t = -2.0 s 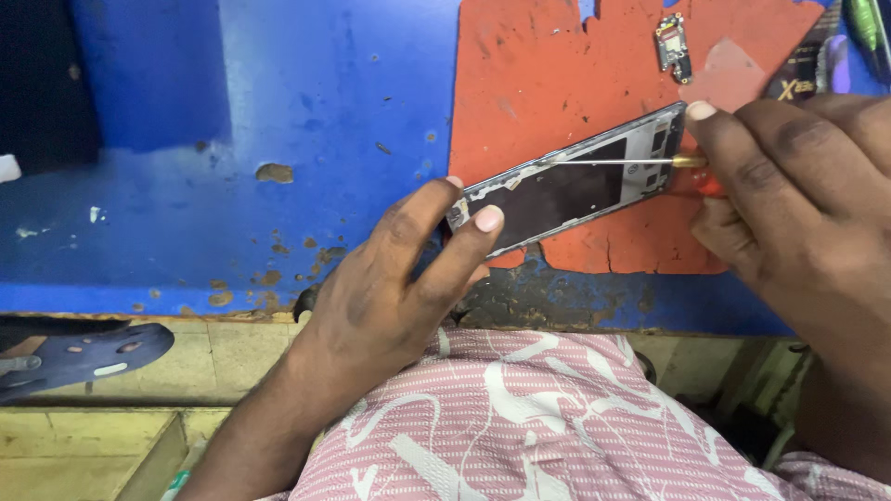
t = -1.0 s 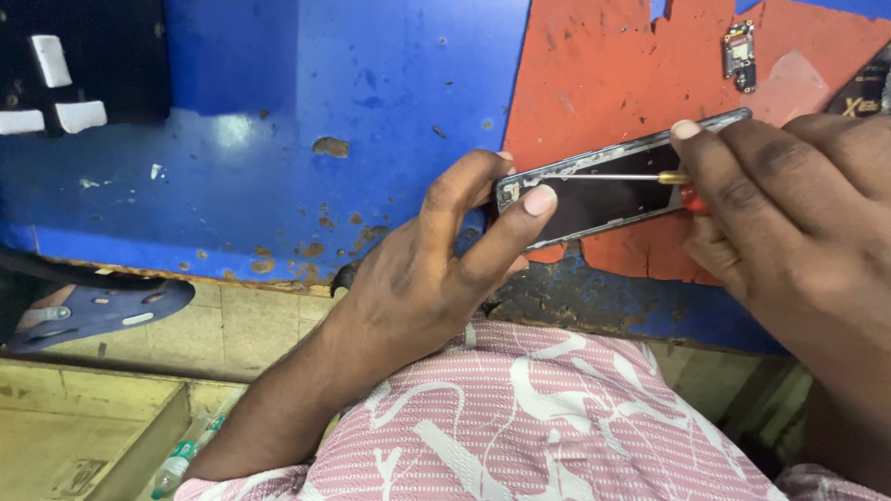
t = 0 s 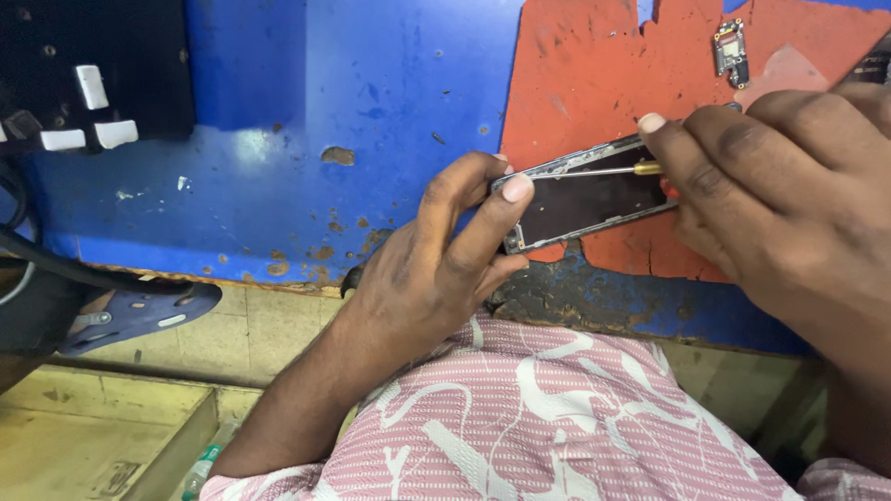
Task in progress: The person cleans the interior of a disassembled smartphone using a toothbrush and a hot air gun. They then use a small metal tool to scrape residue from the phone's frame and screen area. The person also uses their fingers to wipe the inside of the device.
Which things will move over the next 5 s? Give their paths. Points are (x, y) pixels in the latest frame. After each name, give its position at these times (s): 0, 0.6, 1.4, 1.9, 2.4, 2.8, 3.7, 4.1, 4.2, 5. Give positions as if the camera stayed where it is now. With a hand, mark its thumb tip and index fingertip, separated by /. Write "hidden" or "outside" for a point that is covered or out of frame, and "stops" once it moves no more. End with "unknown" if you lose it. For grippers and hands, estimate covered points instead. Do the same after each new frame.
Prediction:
disassembled smartphone frame: (613, 185) (604, 194) (619, 177) (627, 187) (604, 168) (596, 202) (515, 197) (507, 195) (519, 177) (488, 201)
red electric tool with metal rod: (668, 182) (633, 149) outside (822, 234) outside stops
purple toothbrush: outside outside outside outside outside (644, 199) (775, 189) (773, 152) (876, 167) (577, 163)
left hand: (526, 265)/(524, 190) (526, 258)/(522, 193) (528, 265)/(501, 167) (550, 283)/(483, 175) (491, 235)/(521, 66) (582, 211)/(563, 100) (473, 214)/(427, 106) (467, 220)/(394, 111) (460, 223)/(386, 107) (438, 228)/(363, 124)
right hand: (693, 177)/(656, 109) (701, 167)/(648, 98) (855, 216)/outside (840, 192)/outside outside (660, 219)/(687, 203) (753, 175)/(797, 182) (770, 171)/(795, 156) (837, 187)/(872, 172) (604, 210)/(621, 192)

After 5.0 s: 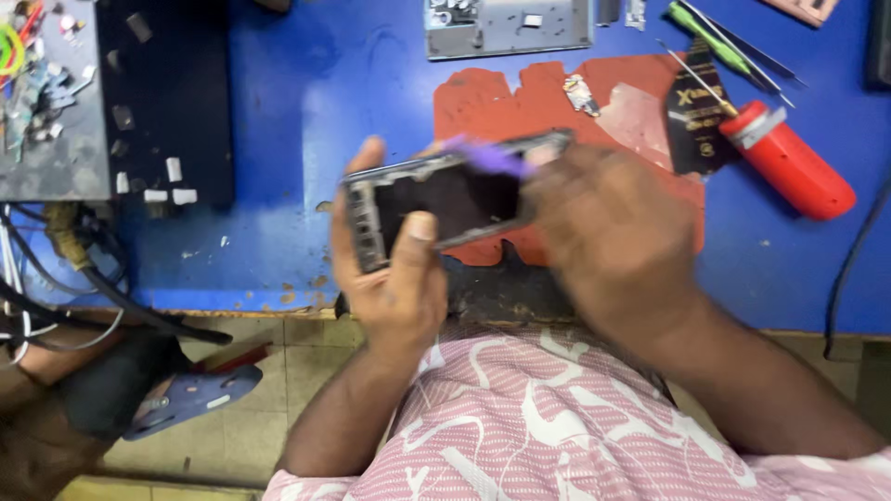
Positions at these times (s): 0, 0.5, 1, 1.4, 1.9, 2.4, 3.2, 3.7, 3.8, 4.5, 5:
disassembled smartphone frame: (457, 200) (479, 184) (509, 246) (510, 248) (482, 212) (342, 153) (459, 212) (507, 215) (524, 256) (504, 250) (514, 212)
purple toothbrush: (518, 166) (644, 167) (600, 140) (541, 173) (575, 134) (627, 212) (665, 188) (708, 190) stops
left hand: (419, 221)/(362, 152) (424, 221)/(371, 139) (532, 237)/(548, 136) (530, 213)/(527, 137) (499, 193)/(482, 107) (320, 150)/(232, 68) (445, 191)/(406, 111) (433, 202)/(429, 119) (328, 215)/(405, 115) (477, 284)/(524, 197) (507, 228)/(523, 164)
right hand: (550, 204)/(556, 184) (599, 194)/(609, 149) (576, 200)/(589, 119) (550, 182)/(584, 185) (586, 143)/(612, 149) (628, 218)/(646, 219) (663, 193)/(684, 188) (555, 255)/(557, 208) (574, 270)/(572, 228) (709, 189)/(720, 177) (810, 164)/(841, 136)

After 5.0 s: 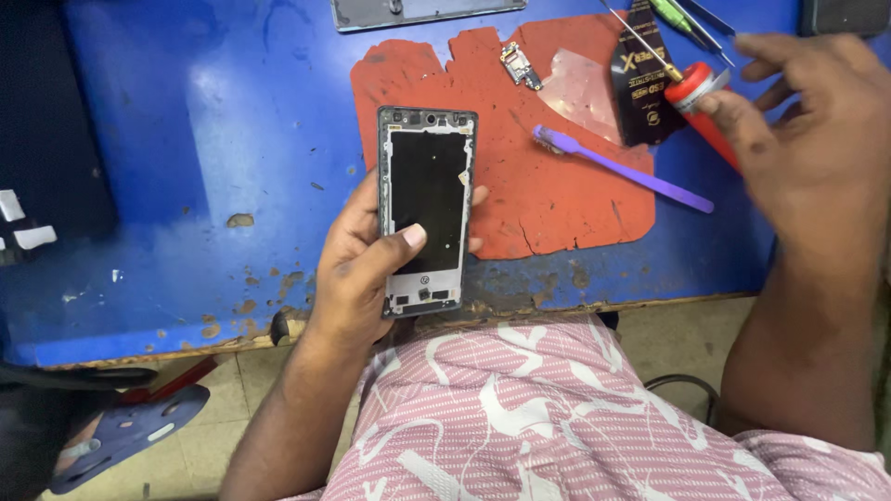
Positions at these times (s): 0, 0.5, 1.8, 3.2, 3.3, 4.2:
disassembled smartphone frame: (426, 212) (432, 210) (452, 213) (448, 214) (448, 214) (428, 209)
small flat metal blade: (711, 88) hidden (424, 164) (429, 191) (430, 193) (525, 207)
left hand: (419, 232)/(428, 155) (425, 246)/(426, 153) (453, 249)/(457, 175) (449, 247)/(456, 178) (449, 248)/(453, 179) (421, 227)/(422, 155)
right hand: (728, 106)/(754, 73) (670, 134)/(676, 119) (448, 175)/(448, 161) (445, 191)/(445, 181) (444, 189)/(443, 180) (709, 139)/(717, 111)

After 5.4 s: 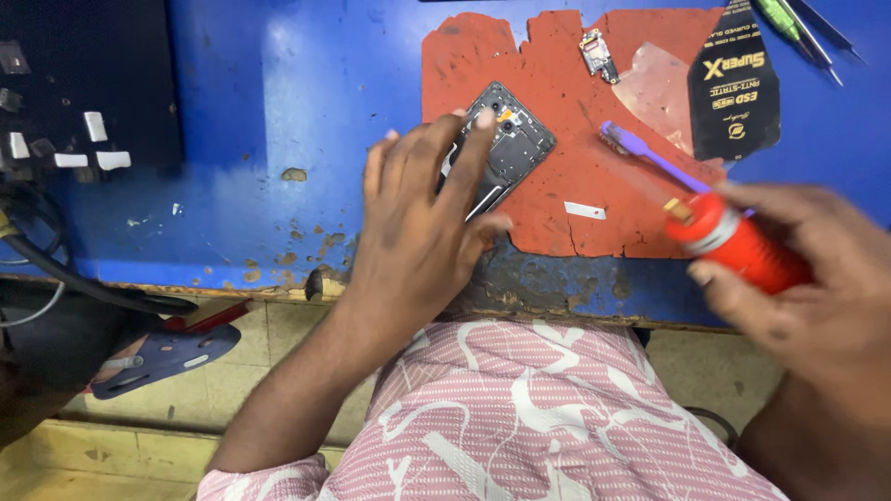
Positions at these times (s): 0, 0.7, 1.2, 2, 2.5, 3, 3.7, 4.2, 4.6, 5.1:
disassembled smartphone frame: (490, 160) (458, 180) (458, 180) (458, 180) (458, 180) (458, 180) (467, 169) (429, 132) (486, 176) (501, 185)
red electric tool with metal rod: (738, 245) (569, 331) (602, 331) (582, 325) (608, 313) (598, 314) (614, 308) (641, 283) (662, 229) (635, 214)
left hand: (511, 219)/(483, 116) (431, 281)/(419, 289) (196, 263)/(216, 252) (423, 283)/(407, 286) (283, 182)/(282, 166) (397, 222)/(393, 223) (475, 230)/(439, 161) (411, 180)/(398, 143) (456, 199)/(460, 172) (473, 216)/(474, 188)
right hand: (696, 267)/(736, 195) (551, 371)/(527, 286) (587, 367)/(565, 291) (573, 361)/(547, 279) (598, 351)/(579, 277) (588, 352)/(564, 279) (607, 346)/(594, 260) (633, 318)/(658, 244) (621, 239)/(680, 206) (615, 218)/(651, 184)

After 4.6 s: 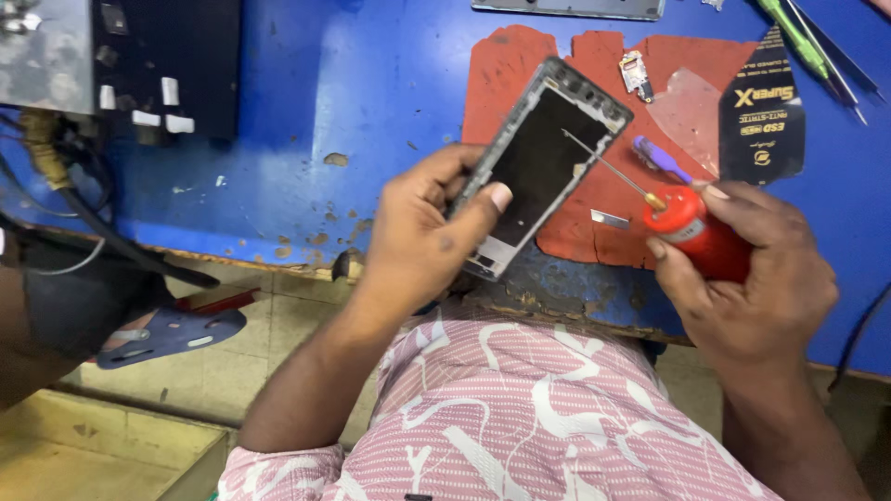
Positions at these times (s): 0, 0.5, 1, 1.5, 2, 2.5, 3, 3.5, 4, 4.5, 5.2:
disassembled smartphone frame: (536, 167) (548, 178) stops
red electric tool with metal rod: (699, 234) (673, 218) (669, 219) (667, 219) (666, 221) (667, 221) (667, 220) (664, 224) (668, 221) (665, 222) (661, 224)
left hand: (503, 187)/(508, 162) (515, 206)/(518, 180) stops
right hand: (654, 243)/(720, 212) (649, 222)/(694, 189) (644, 223)/(689, 190) (643, 223)/(687, 192) (643, 224)/(687, 191) (643, 226)/(686, 191) (642, 225)/(688, 189) (641, 226)/(683, 193) (645, 224)/(690, 191) (638, 228)/(684, 196) (639, 235)/(683, 201)

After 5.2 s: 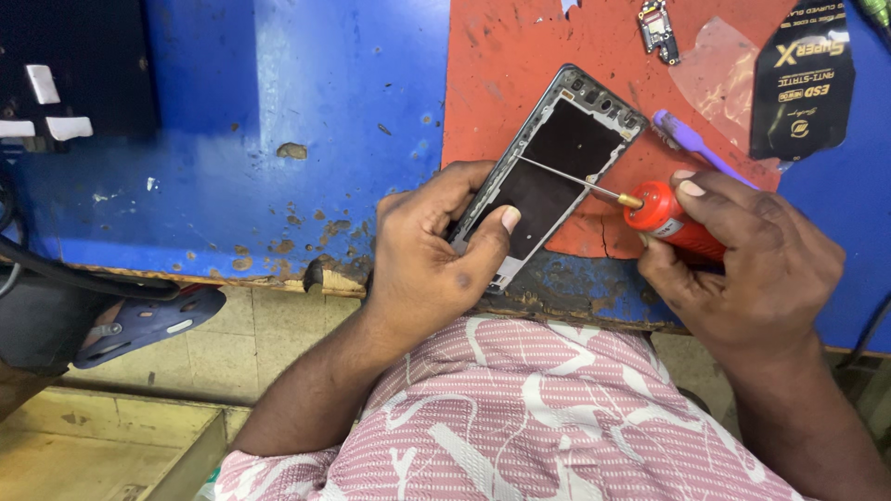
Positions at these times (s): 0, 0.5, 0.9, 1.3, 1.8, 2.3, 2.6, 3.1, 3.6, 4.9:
red electric tool with metal rod: (674, 220) (676, 220) (676, 220) (678, 220) (679, 219) (676, 219) (675, 219) (671, 222) (668, 226) (656, 229)
right hand: (648, 230)/(700, 196) (648, 221)/(702, 193) (645, 227)/(701, 194) (644, 223)/(703, 192) (648, 225)/(707, 195) (646, 224)/(703, 192) (649, 224)/(699, 192) (641, 232)/(693, 198) (642, 233)/(690, 201) (632, 236)/(673, 204)

